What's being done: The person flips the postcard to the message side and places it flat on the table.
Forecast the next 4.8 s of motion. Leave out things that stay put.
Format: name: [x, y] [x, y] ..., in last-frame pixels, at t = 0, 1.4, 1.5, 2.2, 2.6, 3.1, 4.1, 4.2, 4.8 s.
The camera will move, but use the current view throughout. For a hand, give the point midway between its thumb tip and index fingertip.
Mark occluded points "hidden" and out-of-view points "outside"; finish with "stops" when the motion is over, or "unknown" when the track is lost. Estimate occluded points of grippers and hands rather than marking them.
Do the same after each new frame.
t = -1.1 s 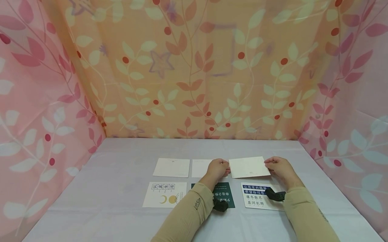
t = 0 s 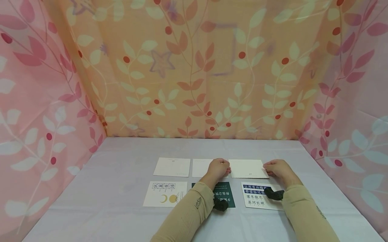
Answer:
left hand: [229, 165] [228, 163] [228, 163] [231, 171] [234, 176] [236, 180] stops
right hand: [264, 169] [266, 168] [266, 168] [266, 174] [274, 182] [278, 187] stops

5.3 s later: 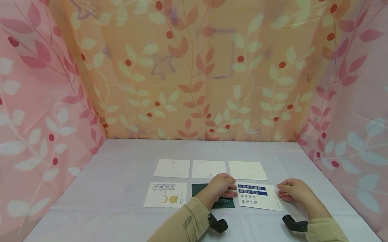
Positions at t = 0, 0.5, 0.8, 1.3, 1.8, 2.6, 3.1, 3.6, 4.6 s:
white postcard with blue stripes: [258, 196] [259, 195] [260, 195] [261, 195] [260, 195] [257, 190] [256, 187] [254, 184] [253, 180]
right hand: [279, 188] [279, 188] [279, 188] [279, 188] [279, 188] [275, 189] [273, 187] [271, 184] [271, 180]

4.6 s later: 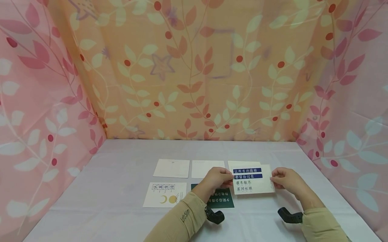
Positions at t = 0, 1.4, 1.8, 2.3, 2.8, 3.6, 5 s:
white postcard with blue stripes: [253, 179] [254, 179] [253, 180] [254, 182] [254, 184] [253, 185] [255, 190]
left hand: [234, 178] [234, 177] [234, 179] [234, 180] [234, 182] [232, 181] [234, 187]
right hand: [271, 179] [274, 180] [273, 182] [274, 184] [272, 186] [273, 187] [275, 192]

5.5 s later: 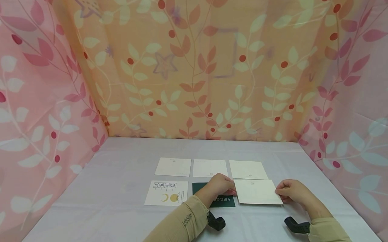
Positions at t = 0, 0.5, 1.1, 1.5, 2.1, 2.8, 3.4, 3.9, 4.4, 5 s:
left hand: [236, 188] [236, 188] [237, 189] [237, 189] [237, 189] [236, 187] [228, 184] [220, 182] [209, 181] [201, 180]
right hand: [277, 193] [277, 196] [277, 195] [276, 195] [276, 194] [276, 192] [265, 184] [254, 178] [245, 176] [237, 179]

